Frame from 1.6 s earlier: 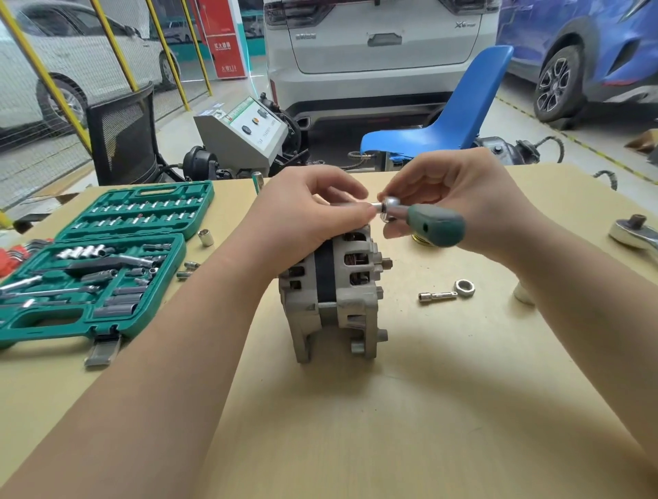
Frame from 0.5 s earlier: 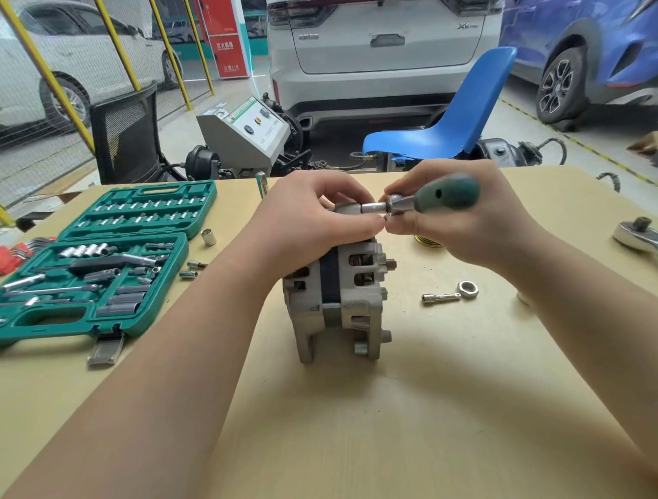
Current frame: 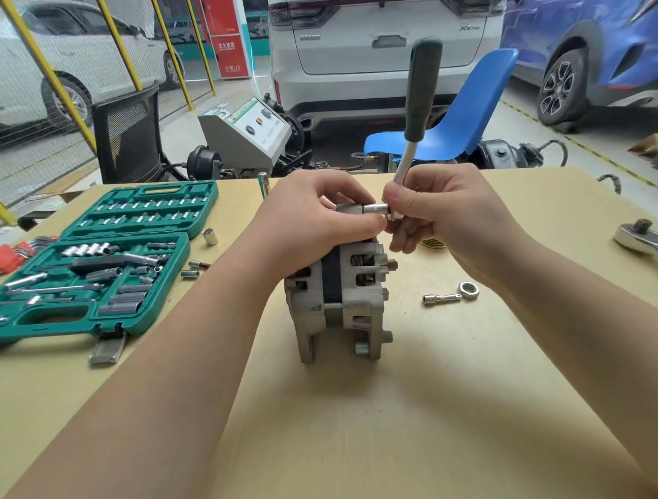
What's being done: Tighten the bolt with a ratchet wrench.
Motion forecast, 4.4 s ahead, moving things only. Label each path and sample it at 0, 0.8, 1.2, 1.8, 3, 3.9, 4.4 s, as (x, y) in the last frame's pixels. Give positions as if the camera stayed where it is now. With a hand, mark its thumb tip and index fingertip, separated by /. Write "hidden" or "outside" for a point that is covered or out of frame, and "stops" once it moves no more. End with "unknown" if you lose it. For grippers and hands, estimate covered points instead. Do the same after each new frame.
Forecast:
green-handled ratchet wrench: (414, 134) (417, 267) (425, 215) (432, 173) (425, 146) stops
right hand: (385, 186)/(387, 206) (396, 225)/(396, 196) (396, 203)/(396, 187) (395, 187)/(393, 195) (394, 159)/(392, 198) (389, 115)/(390, 137) (442, 120)/(388, 155)

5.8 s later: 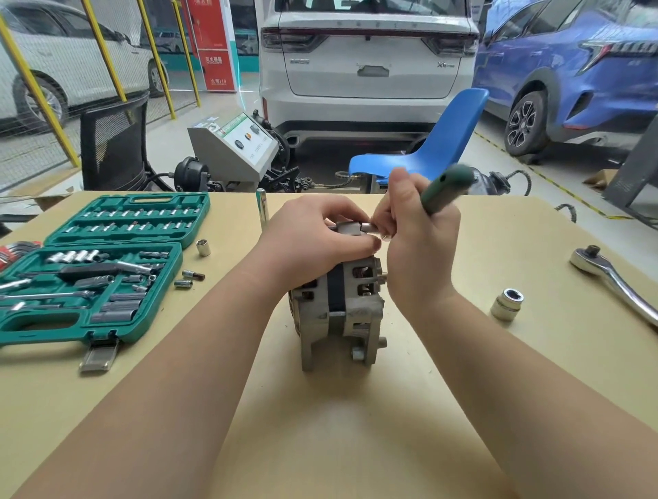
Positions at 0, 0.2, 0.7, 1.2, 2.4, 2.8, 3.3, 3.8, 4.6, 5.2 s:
green-handled ratchet wrench: (430, 201) (414, 166) (411, 157) (404, 153) (426, 200) (427, 175) (400, 155) (441, 248) (411, 284) (408, 279)
left hand: (377, 236)/(372, 223) (377, 235)/(370, 221) (377, 234)/(367, 222) (380, 229)/(369, 218) (331, 219)/(351, 218) (333, 224)/(350, 219) (337, 228)/(354, 220) (318, 213)/(335, 227) (282, 257)/(280, 312) (282, 260)/(281, 300)
right hand: (394, 171)/(393, 219) (378, 151)/(394, 194) (379, 163)/(394, 173) (377, 166)/(383, 166) (390, 167)/(391, 211) (386, 167)/(397, 205) (370, 159)/(391, 168) (400, 231)/(394, 246) (380, 261)/(389, 289) (381, 257)/(365, 280)

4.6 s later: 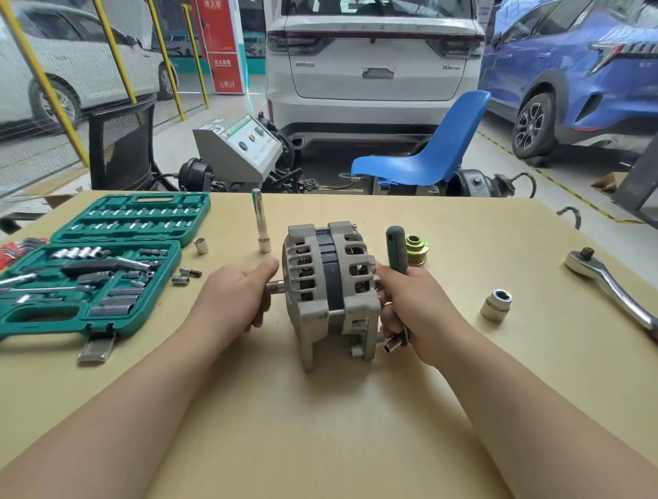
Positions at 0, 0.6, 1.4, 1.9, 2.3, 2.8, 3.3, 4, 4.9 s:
green-handled ratchet wrench: (399, 283) (394, 277) (396, 281) (393, 287) (396, 286) (389, 300) (386, 303) (394, 284) (389, 296)
silver alternator: (329, 286) (329, 281) (326, 280) (322, 288) (327, 288) (325, 289) (326, 288) (323, 279) (319, 276)
left hand: (274, 255)/(270, 308) (274, 258)/(271, 296) (262, 248)/(265, 300) (266, 267)/(264, 306) (267, 239)/(277, 267) (308, 275)/(320, 263) (306, 311)/(312, 271) (290, 346)/(297, 235) (292, 351)/(286, 228)
right hand: (369, 260)/(377, 288) (368, 256)/(351, 278) (366, 261)/(354, 284) (360, 263)/(352, 291) (370, 266)/(372, 295) (361, 254)/(349, 281) (354, 274)/(336, 289) (353, 326)/(349, 245) (348, 351)/(351, 241)

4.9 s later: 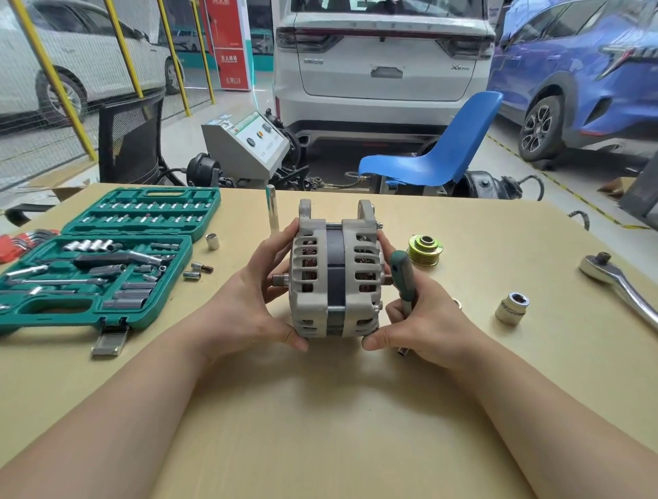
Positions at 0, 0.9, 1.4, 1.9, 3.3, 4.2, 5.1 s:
green-handled ratchet wrench: (407, 296) (431, 253) (412, 243) (431, 254) (460, 234) (456, 234) (434, 175)
left hand: (307, 350)/(303, 226) (333, 278)/(304, 206) (331, 275)/(303, 206) (306, 247)/(300, 208) (375, 181)/(379, 181) (399, 215)/(379, 221) (399, 237)/(383, 239)
right hand: (364, 352)/(369, 240) (388, 235)/(386, 231) (379, 228)/(381, 240) (397, 229)/(397, 245) (453, 203)/(422, 236) (420, 232)/(418, 214) (407, 217)/(403, 208)

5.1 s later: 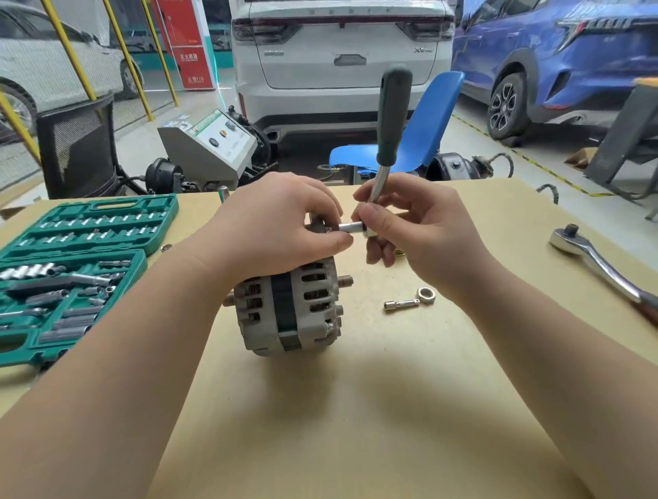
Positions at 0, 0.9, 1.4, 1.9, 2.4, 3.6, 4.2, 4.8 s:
green-handled ratchet wrench: (387, 159) (375, 174) (391, 242) (365, 172) (366, 156) (362, 160) (387, 226) (359, 154)
left hand: (356, 230)/(342, 234) (354, 224)/(351, 222) (349, 222)/(336, 225) (354, 225)/(342, 228) (356, 226)/(351, 218) (353, 223)/(339, 221) (350, 221)/(341, 218) (357, 219)/(349, 221)
right hand: (363, 208)/(359, 199) (359, 210)/(352, 210) (354, 244)/(357, 207) (356, 207)/(348, 220) (355, 231)/(351, 205) (351, 229)/(349, 204) (356, 244)/(353, 208) (352, 227)/(347, 209)

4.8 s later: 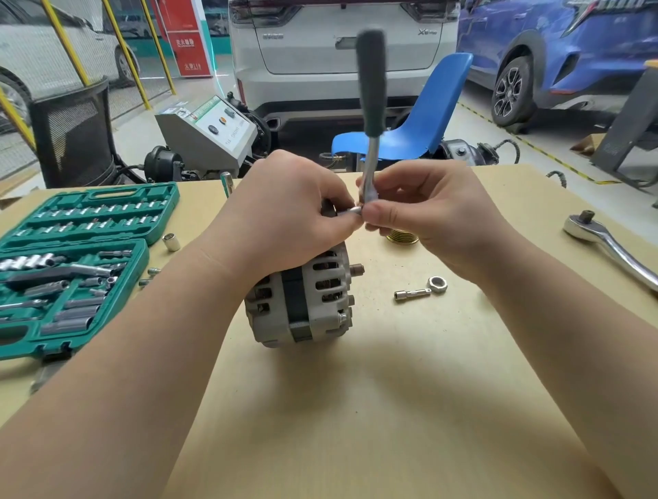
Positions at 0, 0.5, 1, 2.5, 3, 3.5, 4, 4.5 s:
green-handled ratchet wrench: (373, 134) (357, 165) (363, 146) (365, 152) (367, 149) (400, 175) (381, 139) (359, 158)
left hand: (370, 204)/(361, 207) (362, 208)/(361, 209) (364, 209)/(366, 203) (362, 209)/(356, 204) (357, 214)/(354, 203) (344, 210)/(348, 209) stops
right hand: (365, 213)/(360, 194) (363, 195)/(366, 213) (362, 198)/(363, 203) (360, 193)/(362, 208) (361, 192)/(357, 200) (362, 226)/(366, 195) (362, 212)/(362, 199) (362, 190)/(356, 205)

